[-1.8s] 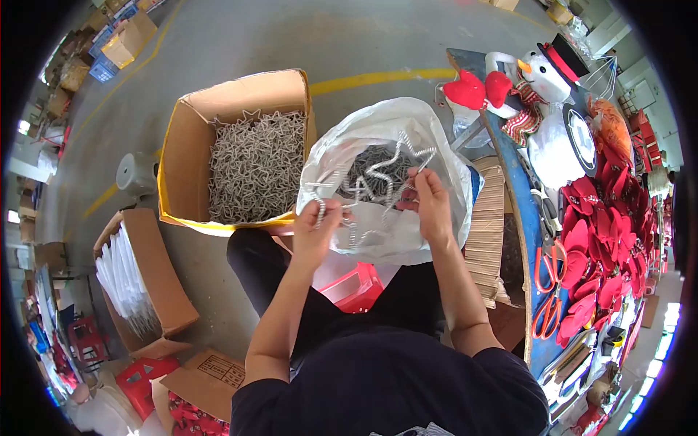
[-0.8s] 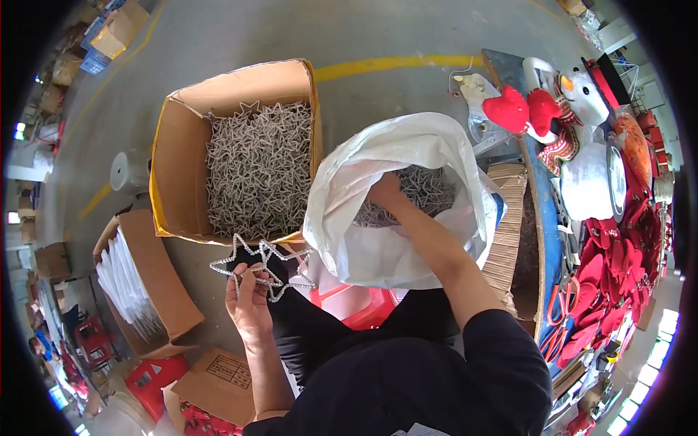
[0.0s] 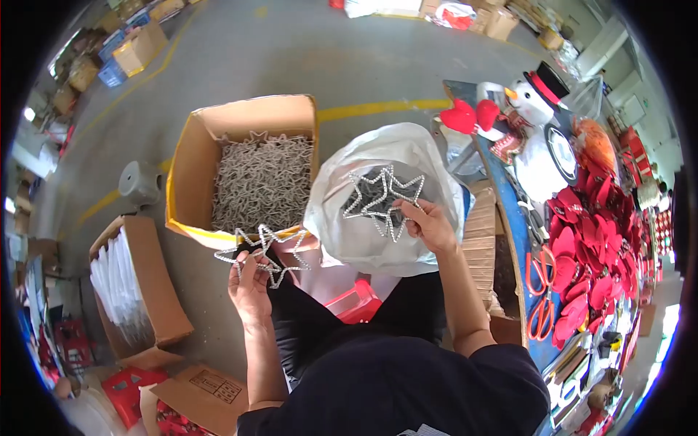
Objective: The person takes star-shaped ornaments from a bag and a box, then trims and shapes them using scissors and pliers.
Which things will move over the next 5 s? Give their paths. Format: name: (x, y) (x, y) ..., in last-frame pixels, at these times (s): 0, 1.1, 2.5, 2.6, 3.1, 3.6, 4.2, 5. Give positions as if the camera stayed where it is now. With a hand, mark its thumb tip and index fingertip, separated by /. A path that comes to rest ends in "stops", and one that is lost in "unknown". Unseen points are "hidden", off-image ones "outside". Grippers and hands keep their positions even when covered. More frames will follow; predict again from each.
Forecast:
long-nose pliers with black and cream handles: (531, 216) (531, 216) (531, 216) (531, 216) (531, 216) (537, 207) (546, 193) (412, 256)
silver beaded star ornament: hidden (257, 221) (370, 245) (373, 241) (379, 242) (393, 249) (381, 257) (390, 270)
left hand: (250, 259)/(246, 252) (244, 223)/(250, 212) (327, 220)/(332, 216) (337, 217)/(342, 213) (357, 210)/(361, 208) (361, 215)/(368, 214) (349, 215)/(362, 217) (358, 226)/(374, 231)
right hand: (405, 204)/(397, 207) (272, 210)/(269, 209) (391, 273)/(391, 262) (437, 279)/(440, 264) (546, 315)/(553, 311) (517, 208)/(531, 201) (536, 199)/(549, 182) (418, 276)/(414, 249)

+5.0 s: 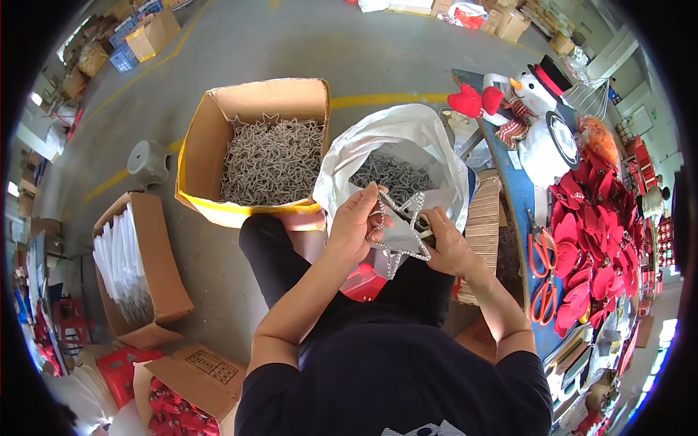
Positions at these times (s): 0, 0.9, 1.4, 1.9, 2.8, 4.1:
long-nose pliers with black and cream handles: (419, 225) (424, 225) (428, 241) (419, 252) (416, 255) (380, 210)
silver beaded star ornament: (398, 230) (359, 244) (346, 253) (363, 261) hidden hidden
left hand: (369, 185)/(383, 192) (375, 202)/(394, 205) (348, 209)/(381, 234) (370, 254)/(372, 242) (359, 272)/(356, 264) (330, 233)/(317, 188)
right hand: (424, 243)/(421, 215) (437, 243)/(434, 224) (451, 252)/(449, 232) (453, 264)/(448, 239) (449, 258)/(439, 235) (410, 209)/(398, 192)

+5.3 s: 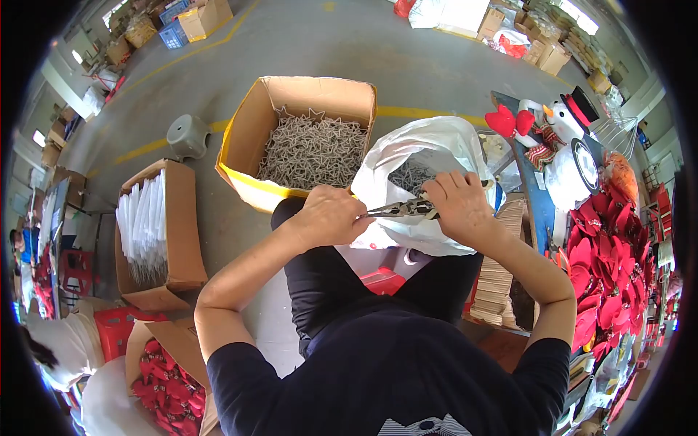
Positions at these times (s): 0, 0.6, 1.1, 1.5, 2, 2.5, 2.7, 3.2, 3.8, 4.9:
long-nose pliers with black and cream handles: (414, 207) (417, 218) (429, 250) (440, 266) (439, 215) (437, 211) (439, 212) (442, 221) (440, 249) (453, 227)
silver beaded star ornament: hidden hidden (310, 251) (327, 224) (364, 253) (351, 273) (346, 273) (345, 269) (369, 181) (387, 215)
left hand: (367, 222)/(360, 214) (367, 237)/(358, 226) (373, 271)/(362, 265) (374, 252)/(374, 243) (380, 229)/(381, 233) (385, 242)/(386, 250) (384, 239)/(385, 251) (387, 241)/(384, 258) (379, 220)/(394, 202) (370, 199)/(385, 194)
right hand: (442, 204)/(431, 189) (443, 211)/(436, 202) (461, 239)/(460, 231) (460, 297)/(448, 289) (464, 224)/(447, 184) (453, 199)/(439, 170) (457, 202)/(440, 174) (459, 212)/(448, 193) (449, 269)/(437, 268) (478, 239)/(471, 228)

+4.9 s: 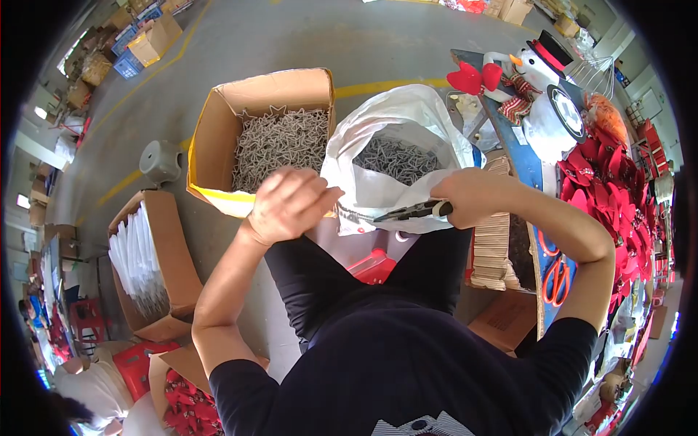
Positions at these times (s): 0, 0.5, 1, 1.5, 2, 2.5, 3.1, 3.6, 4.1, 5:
long-nose pliers with black and cream handles: (423, 209) (419, 166) (431, 193) (427, 228) (527, 150) (543, 171) stops
red-handled scissors: (549, 240) (549, 240) (549, 240) (549, 240) (549, 240) (568, 201) (404, 237) (357, 250) (365, 255) (377, 265)
silver beaded star ornament: (344, 213) (358, 224) (351, 243) (368, 236) (386, 228) (384, 213) (334, 247) (303, 272) (306, 276) (309, 287)
left hand: (323, 199)/(335, 191) (312, 198)/(319, 182) (388, 223)/(391, 230) (376, 213)/(383, 201) (392, 202)/(397, 190) (395, 194)/(394, 179) (348, 219)/(350, 204) (315, 243)/(319, 233) (318, 251)/(324, 241) (330, 269)/(339, 254)
right hand: (456, 215)/(447, 203) (449, 143)/(435, 124) (456, 175)/(442, 155) (462, 246)/(451, 228) (537, 162)/(545, 153) (553, 222)/(561, 207) (393, 243)/(399, 226) (355, 254)/(371, 246) (363, 263)/(374, 254) (374, 272)/(373, 258)

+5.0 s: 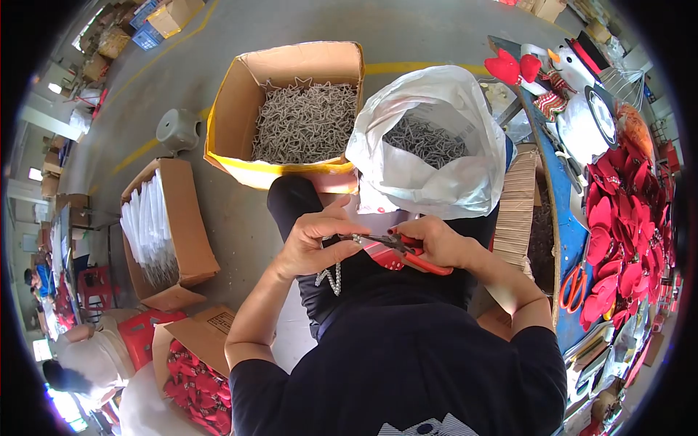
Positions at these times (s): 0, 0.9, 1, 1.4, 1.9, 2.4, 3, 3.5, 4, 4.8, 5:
red-handled scissors: (406, 250) (430, 254) (431, 233) (579, 199) (585, 211) stops
silver beaded star ornament: (330, 267) (341, 209) (327, 173) (293, 80) hidden hidden hidden hidden hidden hidden hidden
stack of silver star ornaments: hidden hidden hidden hidden hidden hidden (452, 128) (437, 127) (415, 123) (364, 118) (381, 122)
left hand: (355, 249)/(367, 234) (356, 252)/(375, 231) (348, 212)/(365, 194) (304, 105)/(306, 81) (369, 126)/(361, 105) (367, 122)/(369, 109) (376, 135)/(367, 116) (421, 123)/(421, 113) (388, 123)/(394, 114) (351, 124)/(366, 122) (362, 134)/(382, 131)
right hand: (399, 257)/(400, 241) (428, 263)/(447, 276) (420, 245)/(428, 262) (576, 197)/(596, 191) (430, 129)/(430, 118) (415, 144)/(413, 141) (458, 144)/(459, 141) (452, 142)/(444, 131) (443, 140)/(438, 128) (468, 136)/(460, 137) (445, 140)/(438, 141)

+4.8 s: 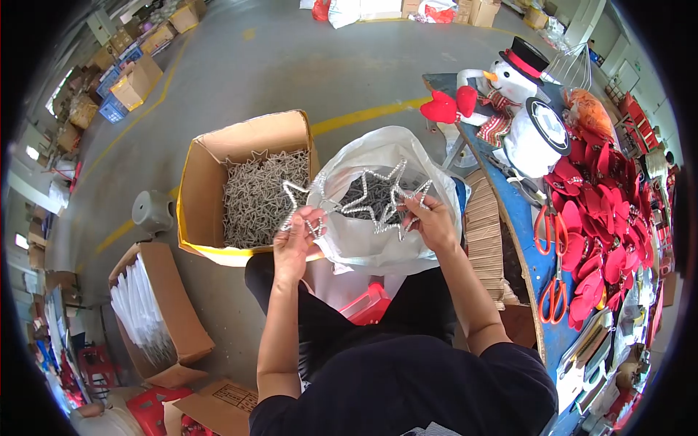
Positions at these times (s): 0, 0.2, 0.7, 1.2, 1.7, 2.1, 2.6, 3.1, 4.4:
stack of silver star ornaments: (308, 207) (323, 209) (325, 218) (288, 215) (267, 215) (266, 217) (248, 227) (220, 248) (190, 216)
pair of silver star ornaments: hidden hidden hidden hidden hidden (371, 198) (382, 175) (284, 175) (258, 186)
left hand: (296, 218)/(311, 210) (307, 225)/(326, 216) (323, 238)/(324, 224) (285, 236)/(282, 224) (263, 233)/(262, 223) (264, 236)/(260, 226) (248, 248)/(244, 240) (223, 267)/(220, 259) (206, 219)/(195, 222)
right hand: (410, 198)/(403, 200) (387, 210)/(381, 212) (366, 224)/(363, 217) (378, 194)/(378, 191) (380, 203)/(379, 200) (383, 196)/(382, 187) (390, 168)/(392, 169) (299, 174)/(298, 173) (270, 167)/(279, 151)

